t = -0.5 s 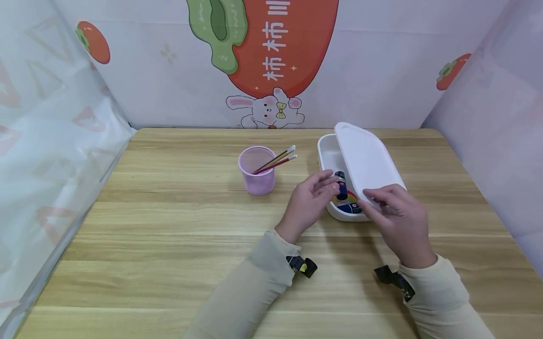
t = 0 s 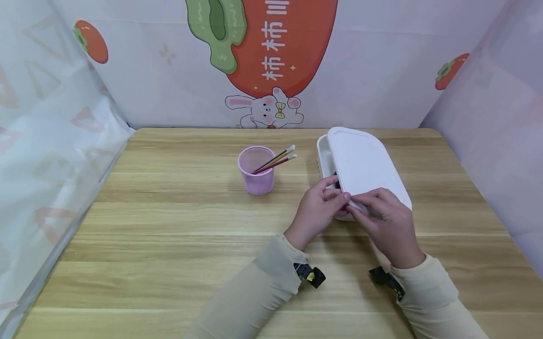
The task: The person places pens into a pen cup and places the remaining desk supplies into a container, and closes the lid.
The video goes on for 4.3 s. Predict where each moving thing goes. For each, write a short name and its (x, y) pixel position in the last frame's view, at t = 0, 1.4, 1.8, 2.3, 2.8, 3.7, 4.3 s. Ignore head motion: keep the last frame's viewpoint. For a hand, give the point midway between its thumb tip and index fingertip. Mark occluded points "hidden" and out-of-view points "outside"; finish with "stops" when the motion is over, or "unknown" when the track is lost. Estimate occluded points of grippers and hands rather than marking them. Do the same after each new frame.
white plastic container lid: (368, 169) (369, 165) (365, 167) (358, 172) stops
left hand: (347, 185) (339, 181) (335, 183) (332, 187) stops
right hand: (352, 204) (411, 180) (405, 181) (399, 181) (395, 183) (395, 189) (396, 190)

